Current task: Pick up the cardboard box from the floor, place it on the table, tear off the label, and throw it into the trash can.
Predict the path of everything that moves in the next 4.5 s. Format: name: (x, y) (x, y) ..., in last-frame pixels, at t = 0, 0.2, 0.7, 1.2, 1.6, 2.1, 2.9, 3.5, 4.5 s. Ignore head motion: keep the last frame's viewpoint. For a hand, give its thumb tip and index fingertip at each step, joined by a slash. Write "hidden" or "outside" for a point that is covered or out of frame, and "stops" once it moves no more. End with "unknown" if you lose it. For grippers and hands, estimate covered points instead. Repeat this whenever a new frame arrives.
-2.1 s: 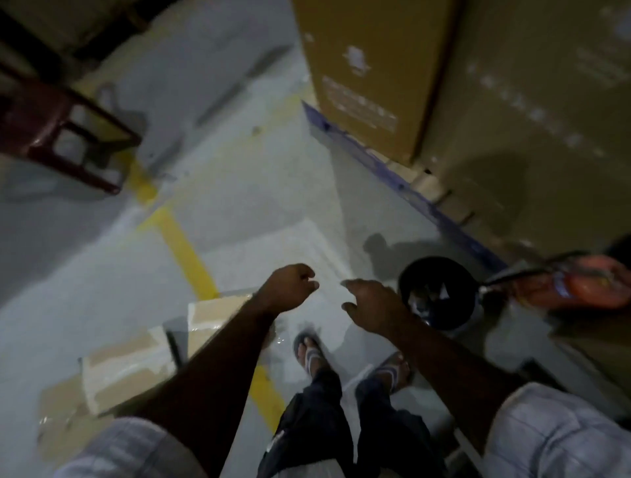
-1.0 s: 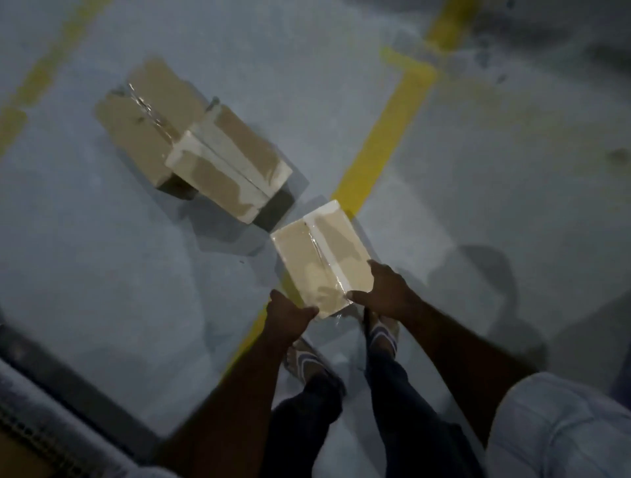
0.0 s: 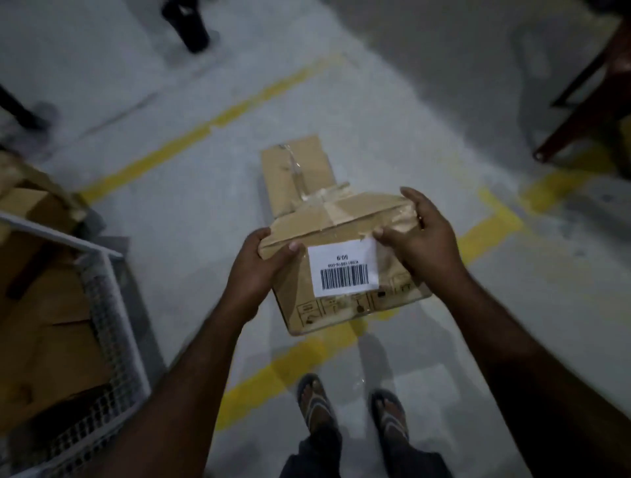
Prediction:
small taped cardboard box: (345, 262) (305, 230) outside hidden hidden hidden hidden hidden hidden
white barcode label marked 50-9: (343, 267) (296, 226) hidden hidden hidden hidden hidden hidden hidden
left hand: (301, 241)/(281, 233) (201, 180)/(191, 182) unknown
right hand: (372, 234)/(394, 193) (342, 168)/(370, 113) unknown

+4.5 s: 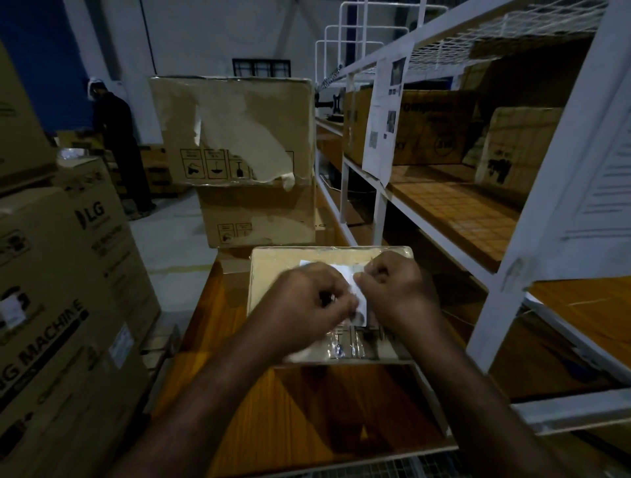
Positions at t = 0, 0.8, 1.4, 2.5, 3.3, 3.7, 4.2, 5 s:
small taped cardboard box: (330, 306) (330, 306) (330, 306) (330, 306) (328, 294) (324, 287) (333, 325) (333, 325)
white barcode label marked 50-9: (340, 291) (330, 292) (327, 299) (323, 288) (334, 276) (314, 187) (326, 208) (313, 212)
left hand: (353, 297)/(354, 302) (315, 274)/(318, 249) (312, 271)/(313, 264) (310, 279)/(306, 251) (317, 256)/(310, 269) (286, 195)/(293, 193) (306, 212)/(302, 220) (294, 210)/(293, 216)
right hand: (359, 269)/(365, 275) (356, 279)/(363, 280) (355, 289)/(359, 290) (313, 270)/(325, 270) (382, 243)/(371, 236) (362, 257)/(359, 247) (329, 299)/(357, 246) (384, 236)/(387, 244)

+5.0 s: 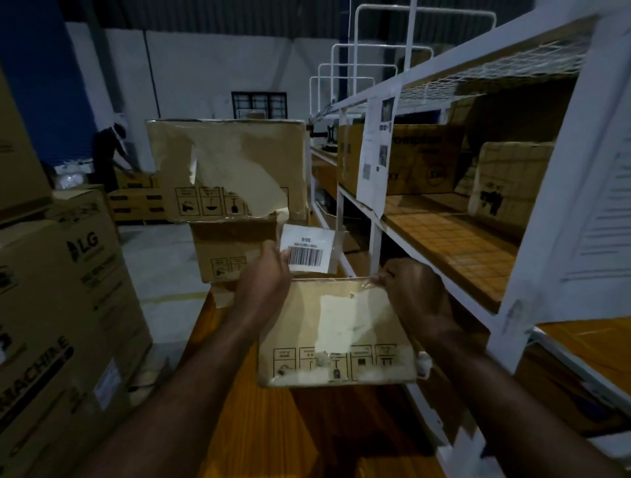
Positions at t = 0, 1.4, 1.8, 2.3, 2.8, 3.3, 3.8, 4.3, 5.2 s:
white barcode label marked 50-9: (307, 248) (311, 259) (321, 256) (330, 259) (327, 259) (321, 259) (320, 258) (316, 258) (327, 288)
left hand: (288, 247)/(287, 252) (293, 252)/(287, 257) (298, 247)/(295, 256) (307, 248)/(305, 258) (307, 250)/(305, 259) (297, 248)/(294, 257) (300, 248)/(299, 256) (296, 248)/(294, 257) (314, 296)/(317, 294)
right hand: (380, 272)/(383, 280) (294, 396)/(308, 287) (306, 419)/(317, 315) (313, 433)/(326, 326) (317, 421)/(328, 320) (284, 348)/(308, 289) (287, 340)/(311, 282) (315, 381)/(322, 304) (323, 370)/(340, 294)

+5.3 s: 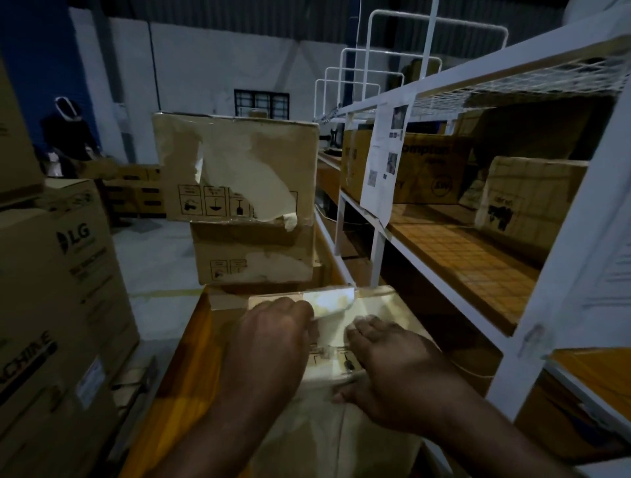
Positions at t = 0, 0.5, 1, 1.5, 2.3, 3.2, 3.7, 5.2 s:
white barcode label marked 50-9: (328, 301) (325, 292) (324, 283) (275, 300) outside hidden hidden hidden
left hand: (314, 320)/(316, 320) (300, 316)/(298, 321) (299, 307)/(294, 312) (233, 320)/(222, 333) outside unknown
right hand: (328, 389)/(338, 313) (316, 398)/(313, 320) (320, 398)/(338, 350) (287, 320)/(308, 276) outside unknown

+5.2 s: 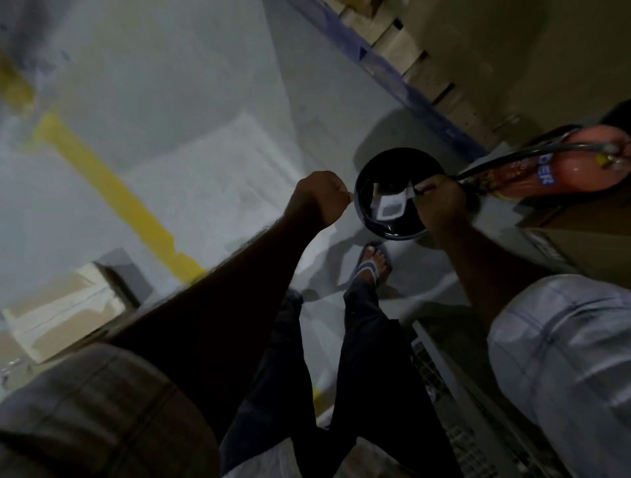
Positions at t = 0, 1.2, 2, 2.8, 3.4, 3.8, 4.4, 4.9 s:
cardboard box with pale torn strip: (67, 313) (67, 313) (52, 319) outside outside hidden hidden hidden
left hand: (351, 195)/(341, 201) outside outside outside unknown
right hand: (420, 194)/(416, 194) outside outside outside unknown

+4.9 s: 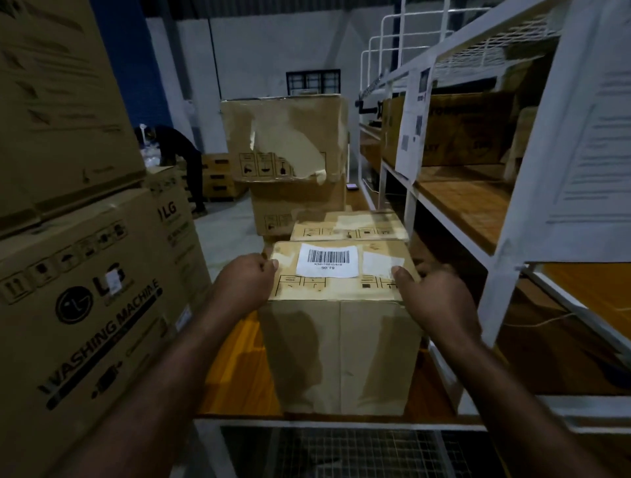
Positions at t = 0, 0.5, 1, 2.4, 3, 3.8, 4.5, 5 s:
left hand: (275, 257)/(270, 271) (318, 240)/(308, 245) (308, 240)/(311, 244) (321, 246)/(318, 232) (316, 241)/(316, 245) (314, 235)/(314, 235) (315, 233)/(306, 250) (322, 234)/(305, 251)
right hand: (398, 264)/(408, 272) (383, 247)/(405, 238) (354, 240)/(359, 241) (351, 240)/(348, 244) (355, 236)/(350, 241) (343, 239)/(347, 248) (348, 235)/(347, 231) (345, 242)/(348, 230)

